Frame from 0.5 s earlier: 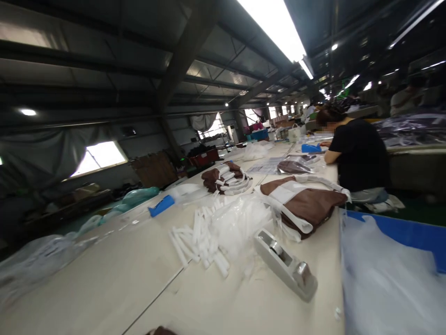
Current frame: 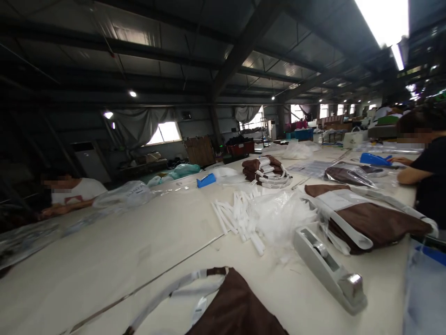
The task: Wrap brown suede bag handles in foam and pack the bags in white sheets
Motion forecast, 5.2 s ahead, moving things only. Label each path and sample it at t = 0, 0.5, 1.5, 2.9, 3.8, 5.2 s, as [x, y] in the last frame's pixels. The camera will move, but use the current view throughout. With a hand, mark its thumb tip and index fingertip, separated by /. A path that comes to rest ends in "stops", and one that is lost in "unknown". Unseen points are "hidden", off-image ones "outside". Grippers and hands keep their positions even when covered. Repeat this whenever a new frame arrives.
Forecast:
brown suede shoulder bag: [233, 312] outside outside [162, 312] outside outside

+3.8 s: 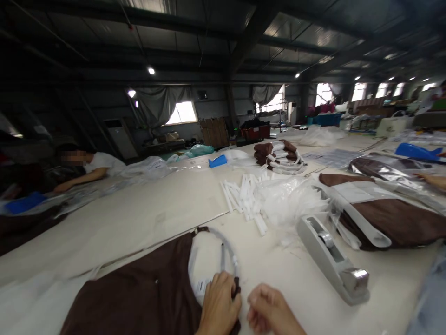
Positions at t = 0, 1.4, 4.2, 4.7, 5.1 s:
brown suede shoulder bag: [143, 296] outside [162, 274] [152, 291] [153, 288]
clear plastic scrap: hidden hidden [289, 214] [293, 243] [303, 246]
left hand: [233, 296]/[235, 295] [238, 304]/[236, 311] [238, 310]/[240, 308] stops
right hand: [249, 301]/[245, 306] [227, 260]/[224, 260] [277, 225]/[281, 222] [289, 233]/[291, 238] [312, 225]/[300, 228]

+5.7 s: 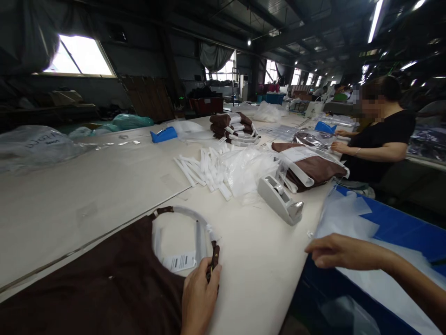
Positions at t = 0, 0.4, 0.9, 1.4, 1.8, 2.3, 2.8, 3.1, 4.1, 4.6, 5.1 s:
brown suede shoulder bag: [98, 290] [108, 274] [98, 292] outside outside outside outside outside outside outside outside
small white foam piece: hidden hidden [253, 184] [270, 196] [229, 249] [208, 254] [208, 261] [211, 257] [198, 266] [196, 275] [203, 273]
left hand: [217, 265]/[217, 267] [217, 267]/[214, 265] [217, 267]/[215, 267] [215, 267]/[219, 273] [209, 269]/[213, 270] [210, 270]/[213, 271] [205, 269]/[200, 264] [208, 262]/[204, 260] [207, 267]/[200, 266] [196, 263]/[200, 262] [199, 258]/[209, 259]
right hand: [315, 262]/[304, 255] [248, 191]/[250, 179] [249, 183]/[252, 184] [281, 193]/[286, 202] [236, 237]/[241, 240] [214, 251]/[212, 250] [210, 262]/[209, 255] [213, 263]/[210, 254] [207, 265]/[207, 273] [204, 270]/[203, 281] [202, 269]/[203, 280]

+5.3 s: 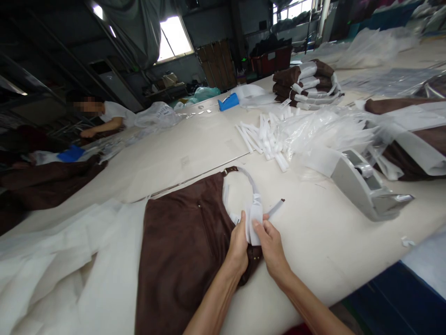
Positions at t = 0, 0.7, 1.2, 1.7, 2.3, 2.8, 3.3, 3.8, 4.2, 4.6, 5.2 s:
brown suede shoulder bag: [187, 247] [183, 246] [184, 245] [185, 250] [188, 252] [190, 253] [187, 254] [193, 213] [197, 201] [196, 198] [197, 203]
small white foam piece: [254, 225] [252, 220] [255, 225] [254, 229] [260, 230] [259, 231] [259, 228] [259, 225] [264, 221] stops
strip of clear tape: hidden hidden hidden hidden hidden hidden hidden hidden [394, 186] [377, 187] [410, 227]
left hand: [246, 211]/[259, 215] [254, 217]/[251, 219] [257, 219]/[249, 225] [251, 214]/[254, 223] [261, 219]/[261, 232] [258, 219]/[261, 228] [258, 229]/[262, 240] [260, 229]/[259, 234] [262, 222]/[264, 228] stops
right hand: [255, 221]/[255, 231] [260, 223]/[254, 226] [261, 225]/[255, 227] [259, 226]/[255, 232] [256, 232]/[257, 235] [266, 234]/[258, 237] [260, 235]/[263, 239] [281, 228]/[279, 234] [402, 181]/[398, 183] [377, 172]/[380, 181] [416, 205]/[428, 217]

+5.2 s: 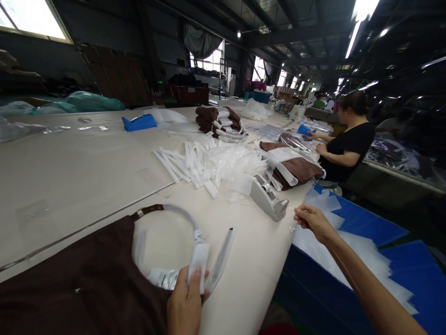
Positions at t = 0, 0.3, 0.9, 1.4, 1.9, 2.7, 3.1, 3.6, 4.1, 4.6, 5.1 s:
brown suede shoulder bag: [77, 293] [58, 321] outside outside outside outside outside outside outside outside outside
small white foam piece: [199, 265] [197, 266] [199, 270] [200, 272] [193, 277] [191, 279] [191, 274] [205, 271] [206, 262] [207, 255] [215, 273]
strip of clear tape: [293, 223] [293, 227] [204, 274] [204, 274] [200, 277] [200, 274] [196, 272] hidden hidden hidden hidden
left hand: [198, 269]/[201, 274] [198, 268]/[200, 274] [200, 271]/[202, 281] [200, 273]/[204, 282] [191, 275]/[198, 282] [191, 275]/[193, 264] [190, 271]/[194, 258] [169, 320]/[176, 296] [104, 295]/[110, 285] [126, 207]/[121, 201] [130, 223]/[122, 234]
right hand: [292, 208]/[298, 214] [287, 217]/[295, 223] [204, 269]/[214, 275] [202, 271]/[213, 276] [198, 281]/[203, 281] [193, 282]/[196, 293] [195, 279]/[195, 287] [214, 245]/[217, 260] [192, 285]/[181, 267] [187, 299]/[169, 294] [190, 295]/[174, 289]

